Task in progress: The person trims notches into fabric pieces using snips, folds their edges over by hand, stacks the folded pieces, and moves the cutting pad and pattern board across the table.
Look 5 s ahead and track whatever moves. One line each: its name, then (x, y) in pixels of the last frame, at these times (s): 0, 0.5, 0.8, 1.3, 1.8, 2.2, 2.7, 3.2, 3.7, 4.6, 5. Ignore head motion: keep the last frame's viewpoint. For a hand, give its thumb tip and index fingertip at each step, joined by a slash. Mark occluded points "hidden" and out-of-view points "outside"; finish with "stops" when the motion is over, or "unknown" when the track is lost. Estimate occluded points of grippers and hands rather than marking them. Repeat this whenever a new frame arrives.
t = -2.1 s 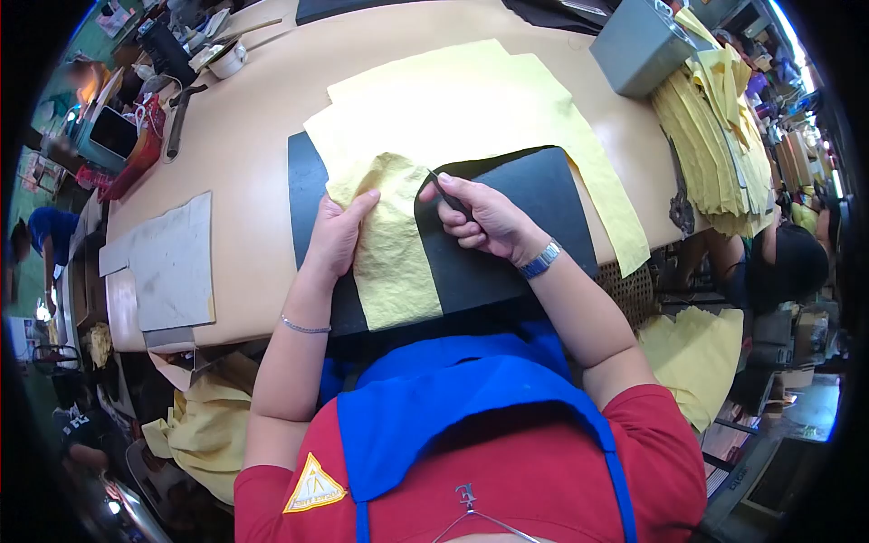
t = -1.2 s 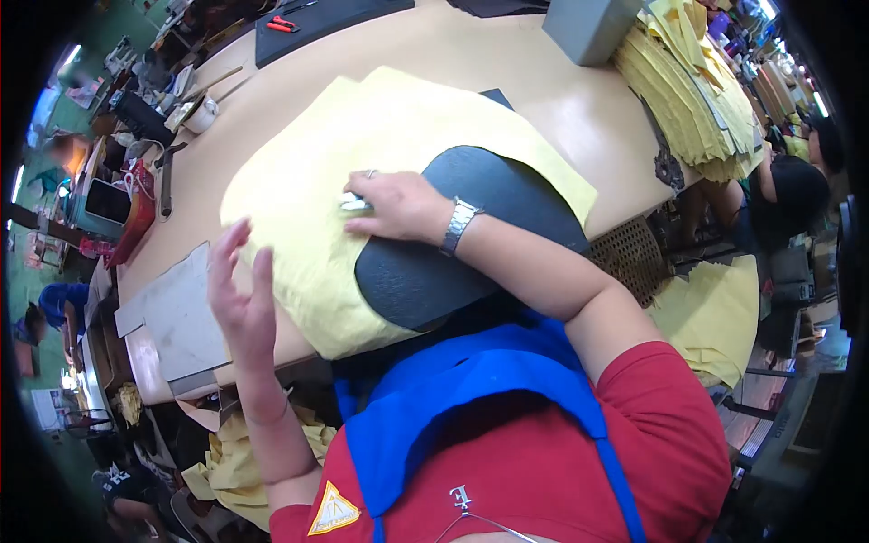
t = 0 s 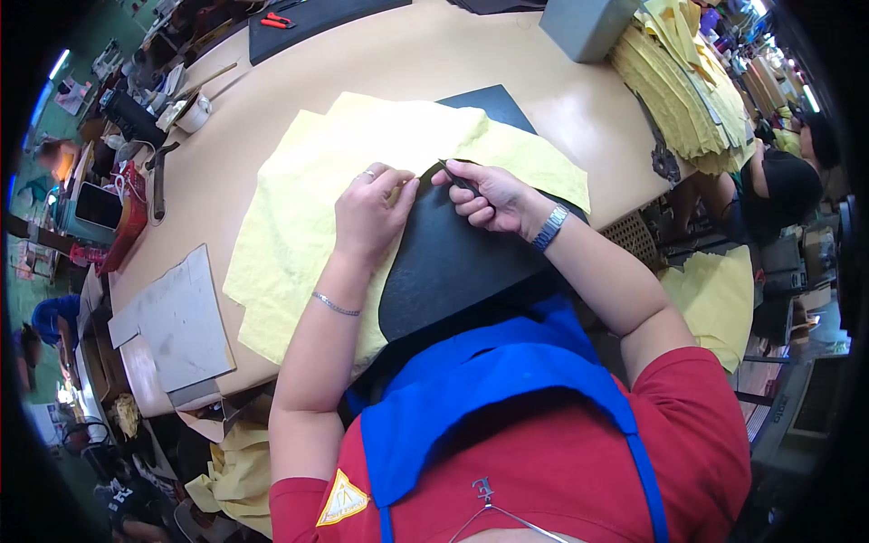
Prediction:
yellow fabric piece: (319, 183) (314, 182) (321, 174) (343, 220) (353, 260) (404, 254) (419, 257) (418, 249) (421, 251) (393, 235) (401, 242)
black thread snips: (459, 179) (464, 185) (480, 176) (625, 125) (614, 115) stops
left hand: (414, 182)/(411, 181) (412, 182)/(409, 181) (416, 191)/(408, 177) (385, 152)/(342, 124) (369, 264)/(331, 203) (483, 222)/(464, 191) (474, 195)/(466, 182) (449, 186)/(456, 183) (443, 191)/(455, 187) (408, 176)/(418, 172) (375, 205)/(365, 179)
right hand: (449, 163)/(437, 181) (454, 168)/(443, 188) (473, 157)/(459, 178) (575, 114)/(588, 95) (525, 189)/(526, 172) (574, 90)/(568, 72) (509, 176)/(496, 171) (511, 181)/(497, 178) (500, 200)/(485, 185) (468, 190)/(438, 173) (528, 204)/(523, 191)

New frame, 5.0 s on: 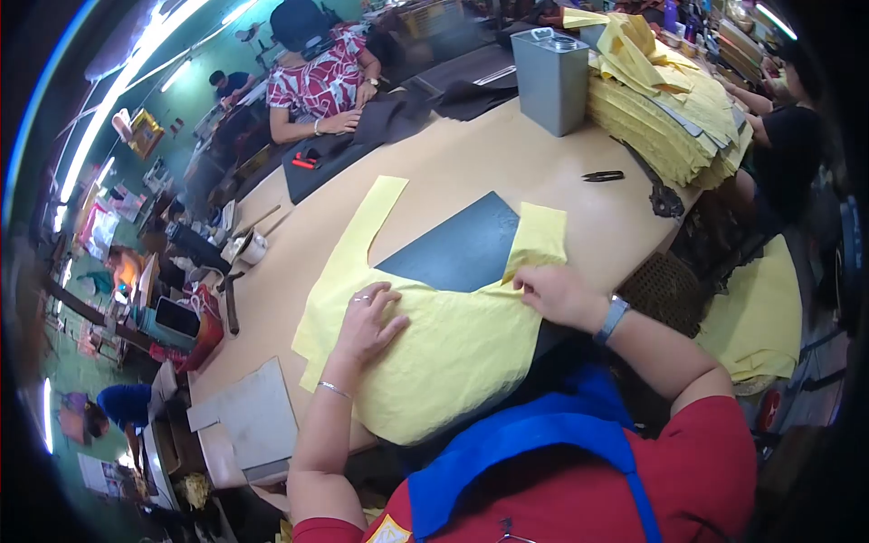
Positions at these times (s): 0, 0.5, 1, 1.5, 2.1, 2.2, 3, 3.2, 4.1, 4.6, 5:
yellow fabric piece: (428, 346) (502, 316) (491, 333) (489, 336) (459, 356) (470, 349) (446, 368) (431, 375) (472, 327) (439, 368) (273, 520)
left hand: (405, 319)/(395, 300) (507, 369)/(479, 323) (455, 302)/(456, 294) (455, 305)/(455, 298) (430, 332)/(431, 325) (430, 333)/(431, 326) (409, 349)/(412, 343) (392, 352)/(397, 349) (370, 359)/(373, 357) (376, 405)/(356, 400) outside/(222, 530)
right hand: (526, 296)/(520, 285) (502, 253)/(497, 240) (488, 279)/(485, 272) (485, 294)/(484, 257) (466, 350)/(457, 296) (475, 323)/(477, 273) (436, 381)/(424, 332) (431, 385)/(421, 334) (412, 394)/(390, 350) (452, 388)/(437, 332) (410, 351)/(393, 326)

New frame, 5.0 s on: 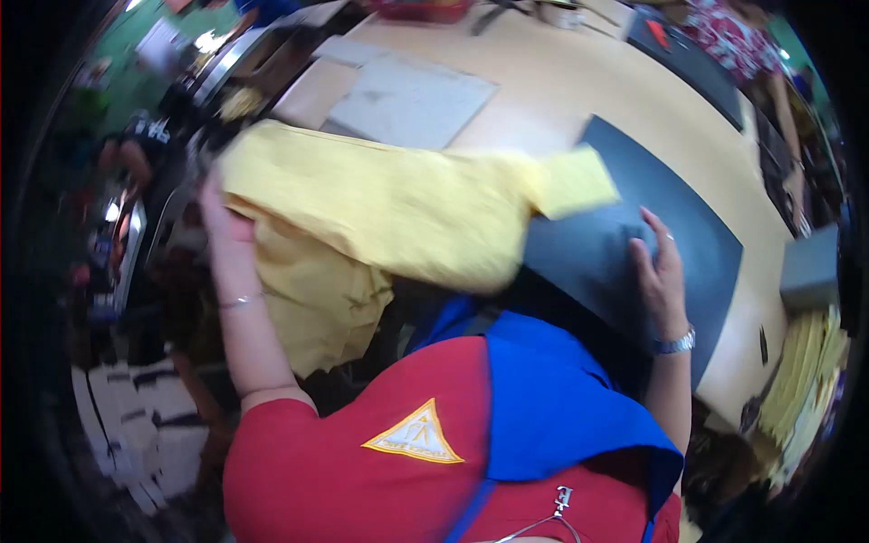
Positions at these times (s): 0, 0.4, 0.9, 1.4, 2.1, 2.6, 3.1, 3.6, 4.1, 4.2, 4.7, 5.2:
yellow fabric piece: (394, 204) (141, 246) (275, 261) stops
black thread snips: (763, 345) (763, 345) (763, 345) (763, 345) (763, 345) (763, 345) (658, 267) (348, 139) hidden hidden hidden hidden
grey pattern board: (411, 102) (411, 102) (411, 102) (412, 109) (697, 129) (756, 279) (753, 239) hidden hidden hidden hidden (756, 264)
left hand: (215, 161)/(238, 148) (81, 244)/(85, 245) (337, 209)/(307, 201) (360, 112)/(346, 102) (573, 133)/(576, 74) (593, 265)/(608, 248) (468, 222)/(472, 208) (361, 209)/(354, 194) (370, 221)/(357, 196) (371, 222)/(356, 196) (360, 224)/(340, 207) (372, 202)/(386, 195)
right hand: (635, 242)/(644, 211) (637, 251)/(642, 229) (635, 252)/(643, 231) (631, 250)/(642, 233) (753, 244)/(744, 227) (757, 348)/(755, 359) (737, 256)/(742, 247) (362, 138)/(354, 127) (340, 179)/(345, 174) (342, 182)/(344, 177) (365, 200)/(372, 196) (360, 196)/(364, 195)

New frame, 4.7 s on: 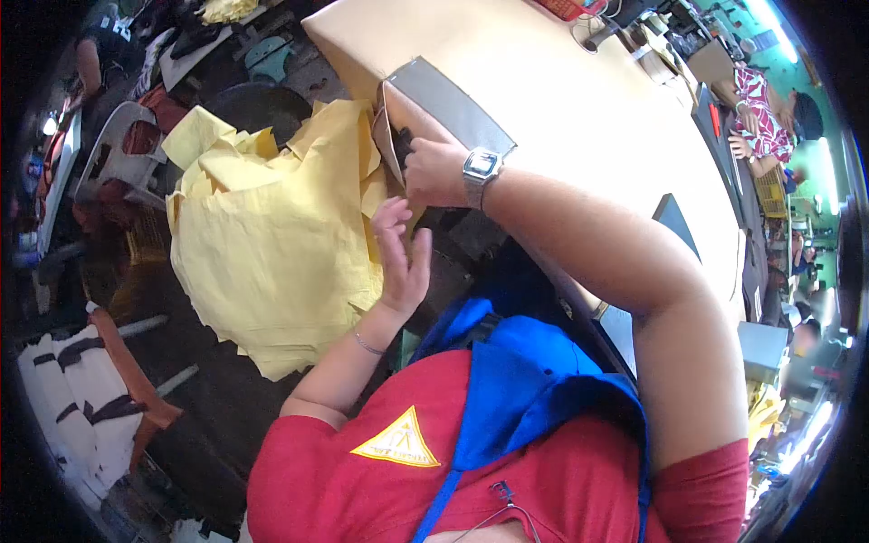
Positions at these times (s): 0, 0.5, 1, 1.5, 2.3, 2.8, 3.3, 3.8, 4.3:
large dark cutting pad: (622, 326) (622, 326) (622, 326) (659, 310) (662, 301) (558, 116) (421, 39) (436, 67) (436, 67)
left hand: (428, 233)/(402, 202) (419, 191)/(427, 182) (444, 236)/(448, 234) (599, 307)/(581, 284) (657, 279)/(631, 269) (339, 170)/(362, 155) (324, 102)/(329, 93) (325, 100)/(312, 97) (230, 317)/(249, 317)
right hand: (425, 193)/(435, 191) (420, 187)/(424, 186) (500, 232)/(481, 203) (661, 412)/(674, 409) (690, 403)/(684, 400) (693, 149)/(665, 141) (655, 245)/(654, 221) (641, 266)/(637, 252) (529, 284)/(521, 268)

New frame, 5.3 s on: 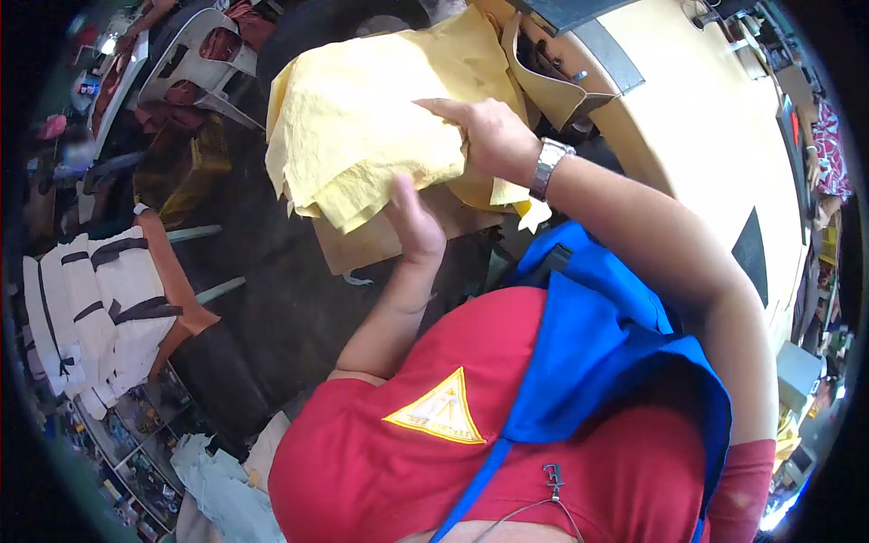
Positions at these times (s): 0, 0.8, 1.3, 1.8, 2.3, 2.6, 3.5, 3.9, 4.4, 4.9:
yellow fabric piece: (373, 109) outside (649, 7) (756, 81) (756, 81) (756, 81) (768, 271) (749, 265) (766, 256) (773, 275)
stack of yellow fabric pieces: (380, 129) outside (646, 33) (802, 158) stops
left hand: (376, 166)/(387, 150) outside (498, 2)/outside (710, 304)/(735, 273) (717, 300)/(738, 270) (737, 235)/(752, 203) (731, 339)/(756, 310) (707, 320)/(720, 300) (743, 279)/(739, 273) (726, 291)/(732, 286)
right hand: (453, 143)/(416, 107) (697, 316)/(629, 75) (714, 247)/(741, 199) (720, 335)/(745, 327) (742, 375)/(748, 385) (742, 374)/(747, 381) (744, 375)/(748, 381) (743, 342)/(747, 339) (755, 322)/(765, 307) (764, 341)/(772, 336)

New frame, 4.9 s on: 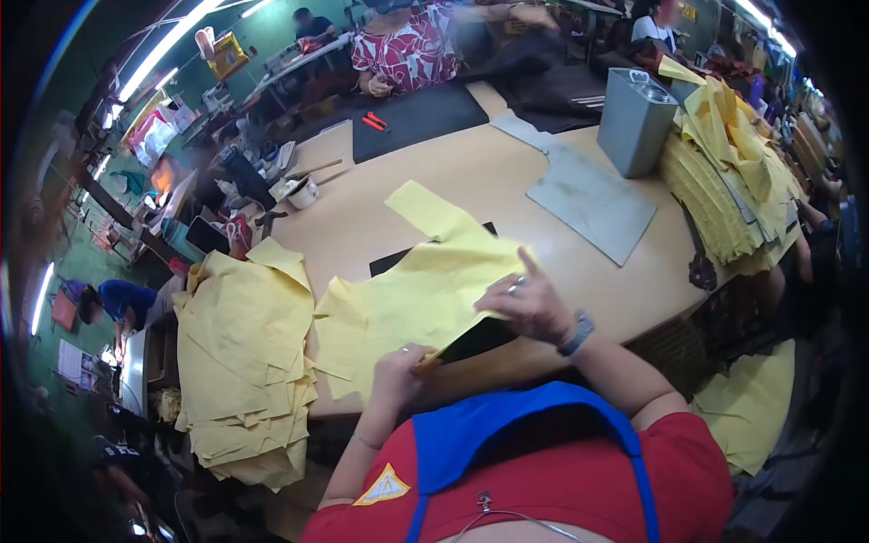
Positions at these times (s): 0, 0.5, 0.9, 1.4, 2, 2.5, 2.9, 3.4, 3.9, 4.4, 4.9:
yellow fabric piece: (421, 296) (459, 302) (388, 117) (445, 296) (440, 285) (439, 298) (446, 294) (455, 296) stops
left hand: (432, 363)/(429, 353) (334, 268)/(337, 265) (257, 166)/(254, 143) (412, 377)/(400, 352) (406, 351)/(406, 342) (326, 222)/(307, 234) (316, 212)/(312, 211) (425, 335)/(405, 300) (436, 342)/(415, 311) (435, 343)/(415, 313) (308, 476)/(571, 344)
right hand: (493, 312)/(482, 305) (527, 179)/(531, 176) (516, 80)/(512, 70) (530, 341)/(524, 320) (508, 324)/(511, 316) (513, 323)/(512, 301) (511, 324)/(509, 302) (629, 214)/(654, 194) (629, 215)/(649, 192) (634, 188)/(637, 188) (637, 158)/(648, 162)

